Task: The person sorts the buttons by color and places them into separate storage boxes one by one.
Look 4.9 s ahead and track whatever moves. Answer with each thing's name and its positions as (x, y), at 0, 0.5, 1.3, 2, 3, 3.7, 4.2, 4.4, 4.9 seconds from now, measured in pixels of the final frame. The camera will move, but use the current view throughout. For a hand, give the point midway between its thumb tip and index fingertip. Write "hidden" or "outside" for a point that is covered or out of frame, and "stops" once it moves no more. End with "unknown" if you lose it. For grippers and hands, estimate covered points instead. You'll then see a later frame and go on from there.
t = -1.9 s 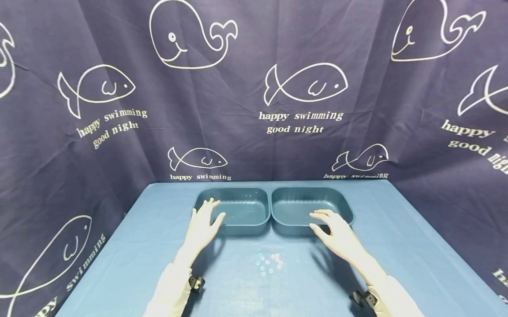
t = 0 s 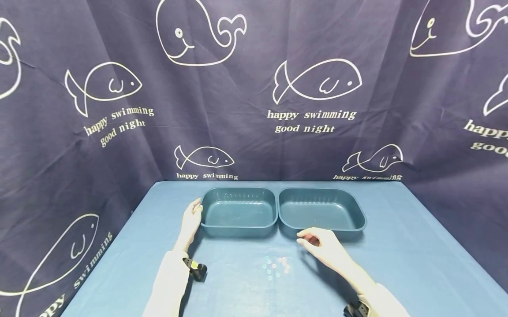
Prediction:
small pink button: (284, 259) (284, 259) (284, 259) (284, 259) (285, 260) (287, 260) (285, 250) (283, 245) (278, 232)
right hand: (303, 240) (299, 244) (291, 252) (291, 259) (289, 262) (291, 260) (290, 250) (287, 246) (282, 234)

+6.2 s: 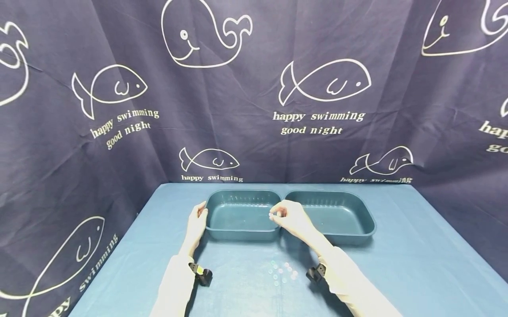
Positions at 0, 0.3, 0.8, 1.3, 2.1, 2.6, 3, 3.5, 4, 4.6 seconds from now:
small pink button: (271, 216) (266, 214) (259, 213) (254, 212) (255, 224) stops
right hand: (275, 216) (270, 214) (263, 214) (258, 213) (264, 212) (280, 217) (286, 226) (291, 238) (296, 246) (300, 255)

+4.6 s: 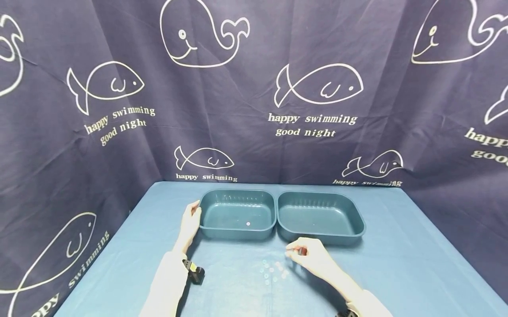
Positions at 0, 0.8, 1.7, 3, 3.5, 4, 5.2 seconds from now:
small pink button: (286, 272) (286, 272) (287, 271) (288, 263) (281, 242) (271, 230) (256, 217)
right hand: (292, 254) (292, 273) (292, 277) (292, 263) (285, 244) (276, 231) (261, 218)

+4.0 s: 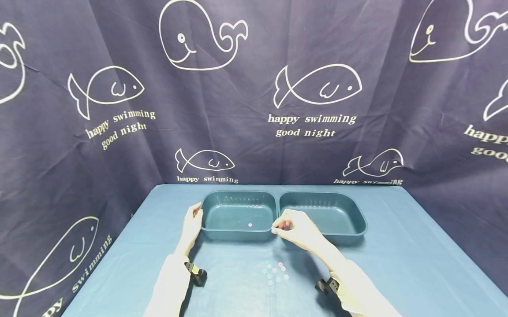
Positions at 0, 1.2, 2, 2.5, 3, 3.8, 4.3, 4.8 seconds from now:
small pink button: (273, 231) (258, 218) (256, 214) (256, 213) (255, 212) (256, 221) stops
right hand: (277, 231) (262, 218) (259, 216) (260, 214) (259, 213) (261, 211) (263, 211) (269, 216)

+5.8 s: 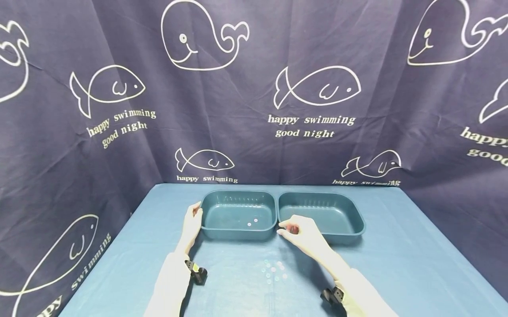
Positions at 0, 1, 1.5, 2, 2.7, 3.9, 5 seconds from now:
right hand: (283, 231) (289, 252) (291, 258) (291, 269) (290, 278) (290, 281) (292, 276)

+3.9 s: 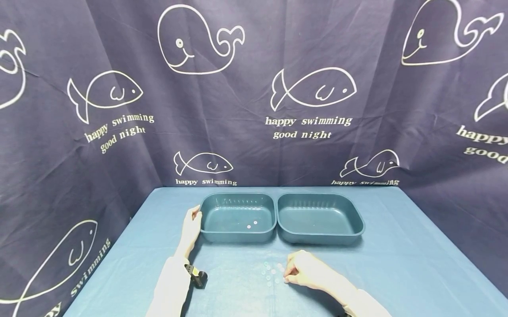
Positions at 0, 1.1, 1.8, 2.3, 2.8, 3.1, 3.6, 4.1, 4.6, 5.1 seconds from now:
small pink button: (286, 280) (287, 276) (289, 262) (288, 254) (282, 244) (278, 237) (271, 227) (265, 222) (261, 219) (259, 220)
right hand: (290, 283) (292, 278) (296, 266) (294, 257) (287, 247) (284, 240) (277, 230) (271, 224) (265, 221) (264, 222)

